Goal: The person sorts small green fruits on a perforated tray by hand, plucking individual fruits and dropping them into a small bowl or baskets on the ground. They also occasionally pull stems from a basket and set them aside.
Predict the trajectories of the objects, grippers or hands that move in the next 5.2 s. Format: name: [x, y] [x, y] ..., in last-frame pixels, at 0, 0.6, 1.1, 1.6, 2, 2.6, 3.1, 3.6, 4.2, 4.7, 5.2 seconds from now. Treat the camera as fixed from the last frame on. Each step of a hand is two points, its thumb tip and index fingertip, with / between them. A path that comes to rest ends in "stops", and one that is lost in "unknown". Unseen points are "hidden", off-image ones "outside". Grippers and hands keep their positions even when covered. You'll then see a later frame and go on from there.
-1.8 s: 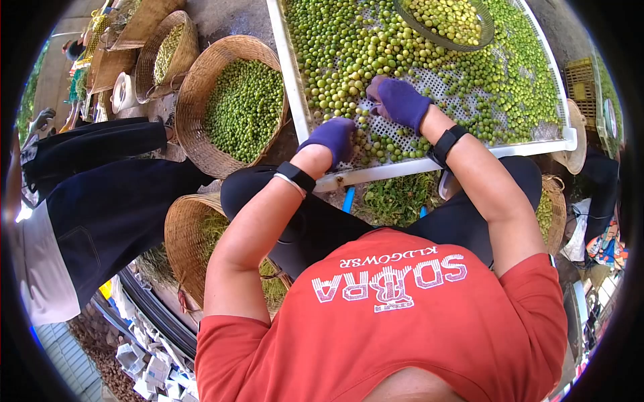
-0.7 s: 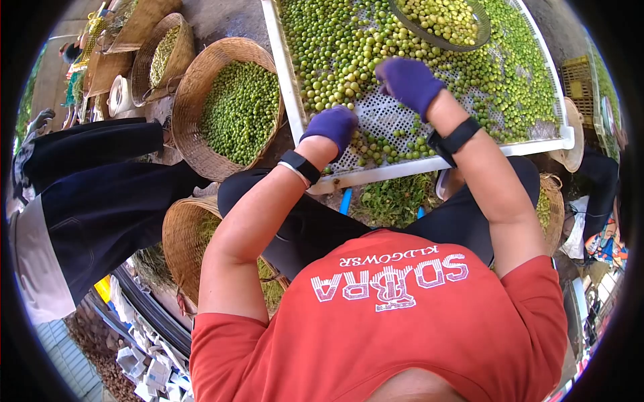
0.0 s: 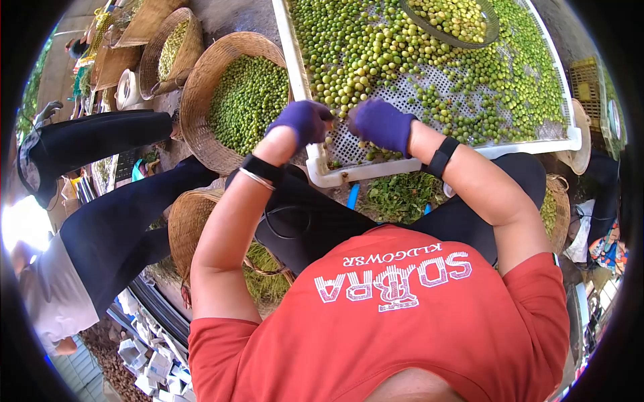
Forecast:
left hand: [328, 129]/[329, 123] [337, 138]/[336, 139] [333, 117]/[334, 114] [345, 123]/[346, 123] [348, 129]/[348, 128] [348, 130]/[349, 128] [346, 132]/[348, 130] [359, 149]/[369, 142] [350, 122]/[345, 117] [455, 26]/[453, 10] [312, 82]/[312, 73]
right hand: [362, 125]/[360, 126] [379, 142]/[378, 140] [364, 129]/[358, 126] [386, 122]/[382, 121] [383, 121]/[377, 113] [380, 119]/[379, 114] [397, 108]/[396, 104] [386, 123]/[385, 118] [376, 145]/[378, 145] [468, 10]/outside [364, 98]/[365, 97]

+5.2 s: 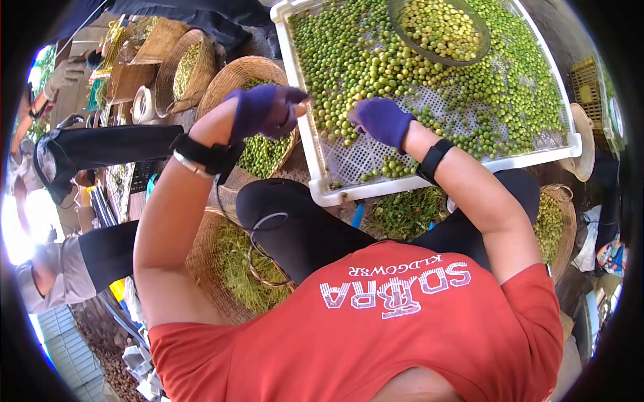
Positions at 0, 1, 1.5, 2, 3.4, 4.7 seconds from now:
left hand: [306, 113]/[308, 103] [333, 141]/[337, 137] [345, 138]/[351, 134] [352, 142]/[359, 124] [356, 140]/[364, 129] [367, 122]/[371, 113]
right hand: [359, 123]/[361, 122] [359, 114]/[359, 114] [367, 116]/[367, 116] [354, 110]/[354, 110] [384, 137]/[380, 128] [383, 111]/[381, 109]

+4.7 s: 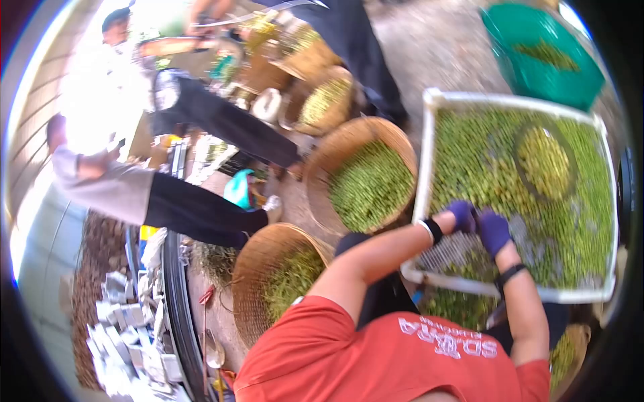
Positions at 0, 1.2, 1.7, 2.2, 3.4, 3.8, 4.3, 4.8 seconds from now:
handful of small yellow-green fruits: hidden [452, 226] [462, 223] [471, 220] hidden hidden [482, 212] hidden
left hand: [466, 226]/[472, 220] [458, 224]/[460, 221] [481, 236]/[484, 231] [480, 209]/[482, 214] [486, 223]/[494, 219] [488, 222]/[489, 218] [489, 208]/[489, 211] [485, 244]/[488, 243]
right hand: [481, 222]/[480, 220] [511, 204]/[512, 208] [496, 234]/[495, 233] [505, 211]/[505, 210] [505, 225]/[503, 225] [532, 188]/[534, 181] [512, 210]/[512, 208] [513, 213]/[514, 211]

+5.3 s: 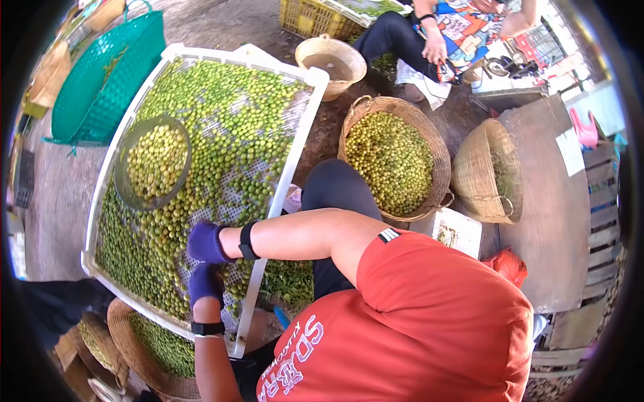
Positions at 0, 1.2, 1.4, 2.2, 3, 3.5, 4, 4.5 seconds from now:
handful of small yellow-green fruits: hidden hidden [168, 320] hidden hidden [178, 298] [151, 272] hidden
left hand: [215, 273]/[215, 269] [173, 301]/[172, 286] [157, 307]/[166, 309] [178, 286]/[179, 283] [196, 294]/[189, 286] [170, 291]/[172, 289] [143, 262]/[148, 262] [110, 206]/[117, 197]
right hand: [206, 253]/[207, 250] [166, 228]/[165, 222] [171, 217]/[172, 212] [182, 226]/[182, 224] [187, 233]/[188, 229] [169, 225]/[172, 221] [181, 248]/[182, 249] [153, 188]/[152, 182]

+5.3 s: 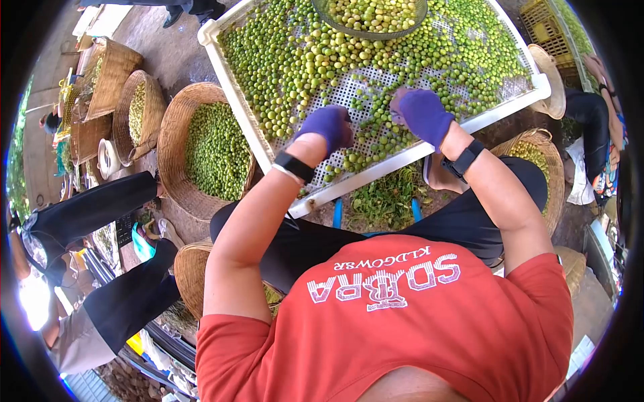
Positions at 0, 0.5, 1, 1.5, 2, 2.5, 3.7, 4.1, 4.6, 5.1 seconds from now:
left hand: [347, 134]/[345, 125] [277, 146]/[281, 131] [303, 143]/[310, 131] [303, 148]/[305, 133] [277, 136]/[280, 124] [282, 136]/[285, 135] [260, 117]/[262, 103] [288, 124]/[291, 114] [301, 133]/[301, 132] [303, 129]/[305, 120]
right hand: [395, 117]/[399, 110] [386, 130]/[384, 125] [342, 142]/[340, 142] [299, 109]/[299, 110] [315, 80]/[316, 81] [297, 94]/[294, 90] [294, 71]/[291, 66] [307, 110]/[303, 106] [304, 111]/[313, 103] [312, 93]/[315, 93]

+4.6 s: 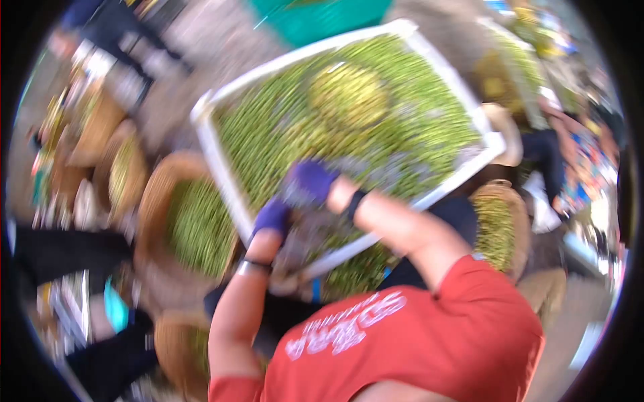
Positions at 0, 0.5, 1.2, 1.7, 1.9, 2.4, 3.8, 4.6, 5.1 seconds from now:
left hand: [288, 215]/[288, 214] [291, 212]/[293, 204] [277, 224]/[283, 209] [287, 222]/[288, 211] [254, 200]/[252, 187] [268, 203]/[269, 193] [267, 222]/[270, 208] [261, 205]/[264, 200] [264, 207]/[265, 204]
right hand: [293, 196]/[299, 189] [298, 179]/[300, 179] [323, 129]/[323, 116] [310, 170]/[310, 172] [300, 182]/[298, 180] [300, 203]/[298, 195] [246, 185]/[243, 185] [262, 182]/[263, 180] [288, 183]/[287, 182]

